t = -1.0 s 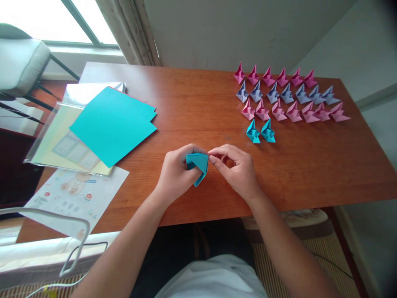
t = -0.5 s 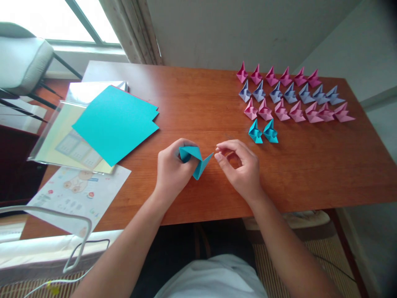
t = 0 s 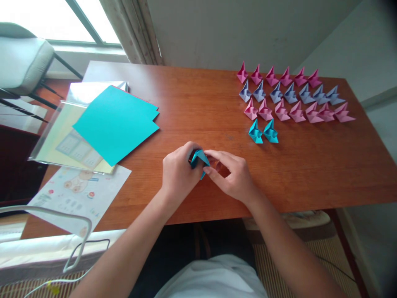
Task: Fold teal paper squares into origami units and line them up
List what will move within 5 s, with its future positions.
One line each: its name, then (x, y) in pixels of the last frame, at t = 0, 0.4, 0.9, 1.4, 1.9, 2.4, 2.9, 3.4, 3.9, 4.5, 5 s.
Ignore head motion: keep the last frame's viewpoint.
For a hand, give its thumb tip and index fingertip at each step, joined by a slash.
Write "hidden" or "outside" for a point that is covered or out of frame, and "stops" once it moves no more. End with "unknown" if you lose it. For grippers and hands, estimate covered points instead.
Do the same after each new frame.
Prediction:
folded teal origami paper: (200, 160) (210, 155) (210, 152) (210, 153) (210, 152) (211, 151) (221, 155) (223, 151) (226, 155) (228, 158) (227, 160)
left hand: (198, 160)/(202, 155) (207, 157)/(211, 145) (207, 156)/(213, 152) (218, 161)/(216, 152) (220, 164)/(210, 156) (216, 159)/(209, 153) (223, 170)/(216, 145) (220, 166)/(217, 148) (214, 162)/(215, 161) (216, 164)/(216, 164) (218, 164)/(217, 167)
right hand: (205, 170)/(202, 156) (217, 156)/(210, 147) (223, 157)/(211, 148) (224, 159)/(209, 150) (220, 155)/(216, 144) (216, 157)/(217, 140) (225, 149)/(225, 144) (230, 147)/(228, 142) (225, 155)/(226, 150) (224, 154)/(225, 152) (223, 153)/(222, 151)

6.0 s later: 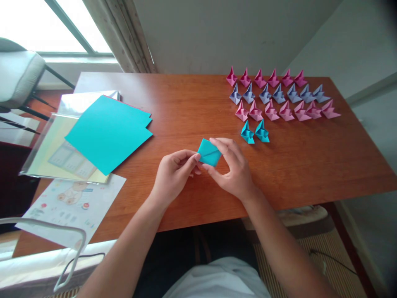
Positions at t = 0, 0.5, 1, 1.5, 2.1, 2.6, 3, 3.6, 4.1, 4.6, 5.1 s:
left hand: (204, 155)/(203, 164) (205, 157)/(204, 166) (209, 162)/(204, 170) (206, 157)/(206, 168) (208, 157)/(208, 166) (208, 158)/(206, 169) (209, 157)/(208, 171) (205, 155)/(207, 170) (204, 154)/(205, 165) (203, 155)/(204, 166) (204, 158)/(204, 171)
right hand: (206, 165)/(208, 139) (206, 165)/(208, 140) (206, 165)/(220, 131) (206, 165)/(213, 135) (206, 161)/(208, 136) (210, 160)/(220, 132) (217, 156)/(216, 142) (209, 167)/(214, 137) (211, 162)/(210, 144) (210, 159)/(217, 169) (214, 154)/(218, 166)

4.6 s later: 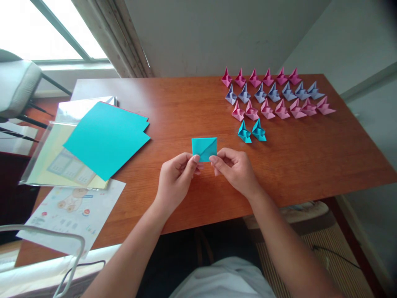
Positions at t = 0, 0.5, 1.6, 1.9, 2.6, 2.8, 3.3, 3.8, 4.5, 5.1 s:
folded teal origami paper: (205, 149) (208, 152) (209, 161) (210, 163) (204, 174) (203, 176) (207, 164) (206, 162) (203, 166) (202, 172)
left hand: (200, 157)/(202, 168) (202, 160)/(202, 173) (211, 166)/(208, 171) (215, 169)/(211, 172) (205, 163)/(204, 167) (203, 164)/(201, 171) (212, 166)/(204, 173) (204, 159)/(204, 166) (197, 176)/(203, 170) (214, 210)/(206, 177)
right hand: (208, 160)/(215, 170) (212, 156)/(216, 167) (210, 157)/(213, 163) (214, 154)/(213, 162) (205, 165)/(206, 172) (203, 166)/(205, 173) (213, 154)/(212, 160) (209, 157)/(210, 162) (204, 161)/(205, 161) (206, 185)/(206, 175)

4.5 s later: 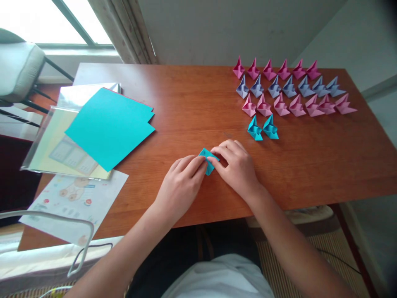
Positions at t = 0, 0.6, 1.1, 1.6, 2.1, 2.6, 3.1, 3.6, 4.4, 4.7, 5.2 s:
folded teal origami paper: (208, 161) (208, 167) stops
left hand: (203, 171)/(209, 165) (218, 208)/(212, 173) (203, 180)/(209, 175) (205, 174)/(207, 172) (197, 175)/(201, 174) (198, 175)/(201, 173) (201, 179)/(207, 172) (204, 176)/(207, 174) (204, 165)/(206, 163) (202, 163)/(204, 162) (202, 162)/(204, 163)
right hand: (210, 156)/(211, 156) (212, 181)/(211, 170) (214, 178)/(211, 173) (217, 173)/(207, 170) (217, 174)/(207, 174) (216, 175)/(206, 174) (215, 174)/(207, 174) (220, 173)/(214, 172) (214, 164)/(214, 166) (213, 161)/(214, 165) (213, 159)/(214, 165)

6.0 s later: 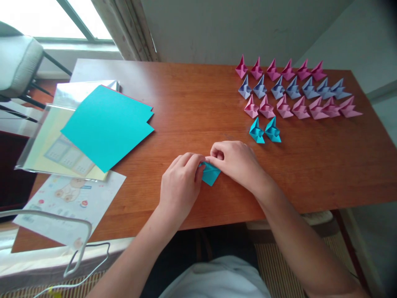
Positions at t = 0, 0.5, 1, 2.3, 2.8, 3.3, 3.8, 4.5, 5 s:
left hand: (202, 163)/(203, 164) (223, 193)/(219, 174) (234, 199)/(216, 170) (224, 197)/(214, 171) (202, 196)/(200, 174) (197, 200)/(200, 174) (198, 202)/(198, 174) (201, 196)/(199, 173) (199, 191)/(202, 171)
right hand: (207, 157)/(214, 160) (207, 157)/(213, 160) (207, 157)/(214, 160) (232, 177)/(218, 167) (235, 177)/(217, 168) (235, 177)/(217, 168) (233, 177)/(217, 169) (216, 168)/(221, 163) (214, 168)/(217, 165)

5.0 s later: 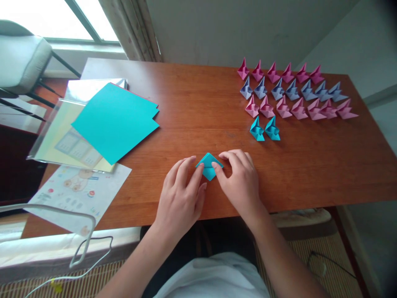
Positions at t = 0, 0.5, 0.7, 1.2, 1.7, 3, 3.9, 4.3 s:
left hand: (201, 185)/(204, 166) (204, 182)/(208, 170) (205, 180)/(209, 166) (209, 180)/(210, 163) (211, 180)/(209, 161) (208, 167)/(206, 168) (202, 176)/(210, 169) (203, 178)/(208, 170)
right hand: (216, 163)/(218, 160) (218, 165)/(216, 163) (214, 164)/(212, 159) (216, 164)/(218, 160) (213, 166)/(211, 157) (222, 175)/(214, 167) (217, 162)/(213, 161) (218, 177)/(212, 170)

